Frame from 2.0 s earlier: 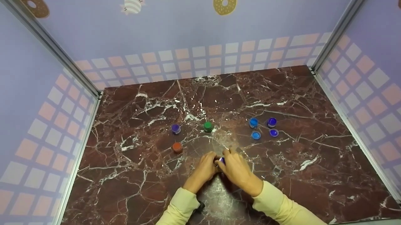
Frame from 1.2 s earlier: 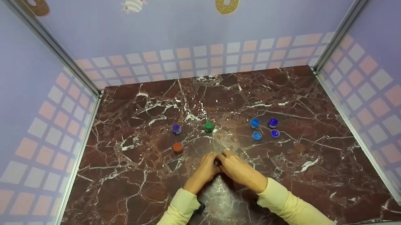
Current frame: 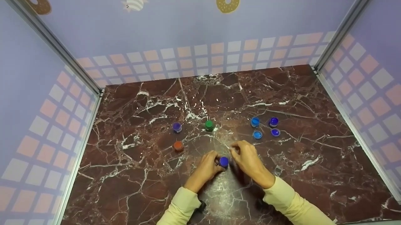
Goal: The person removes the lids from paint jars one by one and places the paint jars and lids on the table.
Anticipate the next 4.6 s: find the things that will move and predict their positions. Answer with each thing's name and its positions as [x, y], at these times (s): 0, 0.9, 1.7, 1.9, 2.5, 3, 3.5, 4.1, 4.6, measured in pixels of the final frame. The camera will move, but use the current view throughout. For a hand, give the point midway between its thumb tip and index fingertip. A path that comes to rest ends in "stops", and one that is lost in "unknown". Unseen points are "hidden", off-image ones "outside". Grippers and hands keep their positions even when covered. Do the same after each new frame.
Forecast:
right hand: [228, 145] [220, 158] [219, 162] [219, 163] [224, 150] [219, 157] [218, 161] [220, 152] [221, 152]

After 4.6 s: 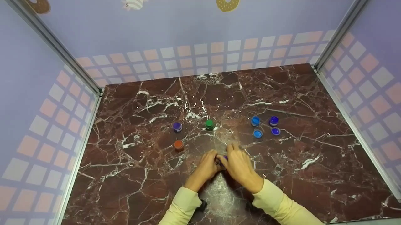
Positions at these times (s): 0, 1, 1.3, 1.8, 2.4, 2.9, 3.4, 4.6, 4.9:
dark blue paint jar: [219, 161] [219, 160] [220, 161] [223, 161] [224, 161] [227, 154] [232, 144] [234, 124] [233, 123]
dark blue jar lid: [224, 159] [223, 160] [223, 161] [228, 157] [236, 156] [243, 156] [247, 157] [247, 156] [246, 153]
left hand: [220, 161] [219, 160] [221, 161] [221, 159] [222, 158] [225, 151] [230, 141] [232, 121] [233, 120]
right hand: [221, 151] [218, 157] [219, 159] [224, 154] [233, 152] [240, 151] [244, 152] [244, 152] [241, 148]

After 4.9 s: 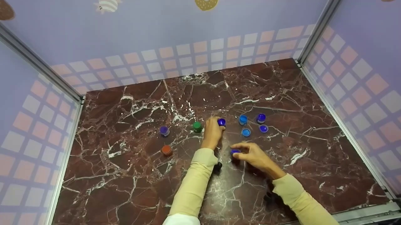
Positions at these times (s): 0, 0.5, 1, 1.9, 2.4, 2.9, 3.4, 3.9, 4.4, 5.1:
dark blue jar lid: [235, 153] [231, 144] [228, 138] [226, 134] stops
left hand: [221, 120] [220, 121] [220, 121] [220, 120] [218, 121] [215, 121] [199, 118] [194, 122] [196, 123] [197, 131]
right hand: [230, 149] [226, 141] [225, 136] [222, 133] stops

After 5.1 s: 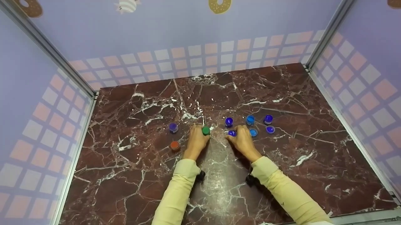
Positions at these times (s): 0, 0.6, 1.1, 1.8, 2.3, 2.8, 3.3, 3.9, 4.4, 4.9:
green paint jar: [206, 131] [208, 142] [210, 149] [215, 158] [213, 159] stops
green jar lid: [206, 130] [208, 140] [210, 148] [215, 156] [214, 158] [213, 158] [214, 158] [216, 158] hidden hidden
left hand: [205, 129] [207, 141] [209, 148] [212, 157] [211, 159] [213, 158] [214, 159] [213, 159] stops
right hand: [228, 132] [230, 128] [221, 138] [212, 153] [211, 156] [210, 156] [210, 160] [216, 147] [211, 151] [211, 154]

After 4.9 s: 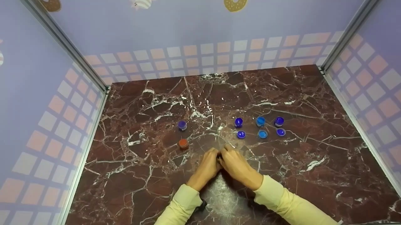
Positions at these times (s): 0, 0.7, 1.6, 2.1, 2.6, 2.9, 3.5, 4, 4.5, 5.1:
right hand: [220, 154] [220, 159] [221, 152] [219, 154] [218, 158] [220, 161] [226, 146] [219, 154] [219, 155] [219, 160]

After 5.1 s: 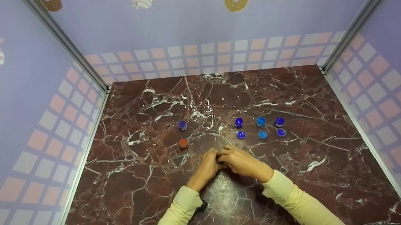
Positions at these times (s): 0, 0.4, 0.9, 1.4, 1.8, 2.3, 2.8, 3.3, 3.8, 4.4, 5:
right hand: [219, 160] [220, 161] [225, 146] [220, 152] [220, 154] [218, 158] [219, 159] [225, 147] [222, 151] [220, 155] [219, 158]

